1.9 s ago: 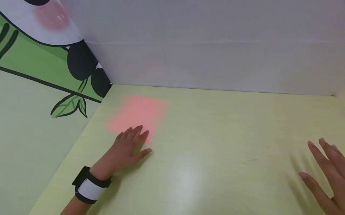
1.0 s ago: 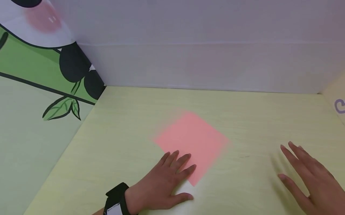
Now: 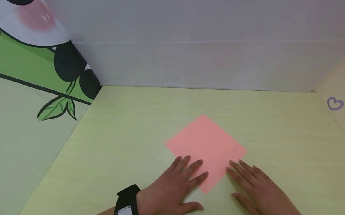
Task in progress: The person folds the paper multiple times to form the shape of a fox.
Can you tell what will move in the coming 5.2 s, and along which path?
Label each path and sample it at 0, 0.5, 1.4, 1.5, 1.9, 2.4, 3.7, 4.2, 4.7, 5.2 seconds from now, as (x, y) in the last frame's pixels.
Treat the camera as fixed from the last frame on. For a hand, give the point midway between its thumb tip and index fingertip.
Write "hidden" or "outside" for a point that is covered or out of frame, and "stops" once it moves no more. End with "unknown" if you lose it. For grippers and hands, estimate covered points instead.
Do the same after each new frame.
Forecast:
pink square origami paper: (206, 150) (208, 152) (208, 152) (208, 152) (208, 152) (208, 152) (210, 151) (211, 156) (214, 158) (211, 163)
left hand: (199, 190) (199, 190) (186, 147) (184, 135) (196, 120) (199, 121) (199, 118) (198, 137) (194, 156) (191, 169)
right hand: (223, 181) (218, 187) stops

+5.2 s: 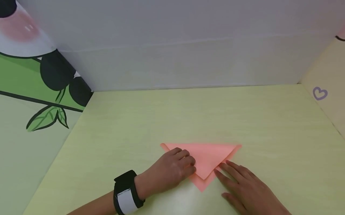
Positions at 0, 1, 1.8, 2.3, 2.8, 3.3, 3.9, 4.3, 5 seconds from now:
left hand: (182, 168) (182, 175) (183, 177) (185, 178) (188, 181) (188, 181) (191, 186) (189, 187) (187, 187)
right hand: (211, 183) (213, 182) (213, 183) (215, 183) (216, 182) (220, 180) (207, 164) (198, 161) (198, 157)

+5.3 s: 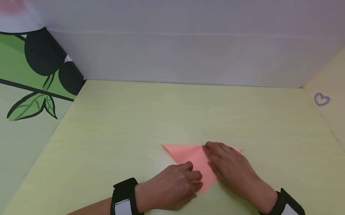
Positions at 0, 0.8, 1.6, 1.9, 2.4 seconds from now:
right hand: (202, 156) (212, 153) (231, 154) (237, 155) (242, 155)

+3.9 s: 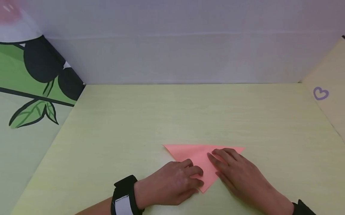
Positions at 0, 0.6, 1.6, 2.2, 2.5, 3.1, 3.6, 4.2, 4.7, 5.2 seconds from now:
left hand: (192, 187) (188, 178) (195, 155) (189, 157) (180, 158) (168, 154) (159, 154) (154, 154) (176, 143) (188, 146)

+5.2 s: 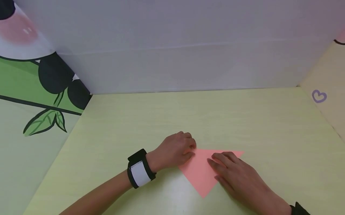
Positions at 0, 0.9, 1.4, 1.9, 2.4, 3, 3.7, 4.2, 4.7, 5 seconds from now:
pink square origami paper: (203, 165) (202, 165) (201, 166) (201, 168) (200, 165) (202, 163) (190, 160) (187, 160) (178, 152) (196, 161)
left hand: (187, 152) (187, 153) (186, 156) (189, 161) (194, 159) (189, 159) (179, 155) (176, 154) (166, 148) (182, 156)
right hand: (208, 169) (208, 167) (214, 154) (203, 161) (199, 159) (208, 161) (228, 159) (236, 158) (253, 156) (221, 160)

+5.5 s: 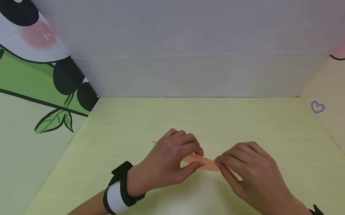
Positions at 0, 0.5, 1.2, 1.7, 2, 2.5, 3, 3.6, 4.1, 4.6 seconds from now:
pink square origami paper: (208, 164) (214, 165) (213, 167) (214, 164) (217, 164) (216, 166) (219, 165) (219, 166) (208, 165) (203, 162)
left hand: (196, 160) (204, 161) (195, 159) (183, 155) (176, 153) (172, 152) (165, 149) (162, 145) (162, 146) (161, 143)
right hand: (213, 164) (217, 163) (222, 165) (229, 163) (232, 163) (231, 165) (235, 164) (229, 157) (223, 153) (222, 161)

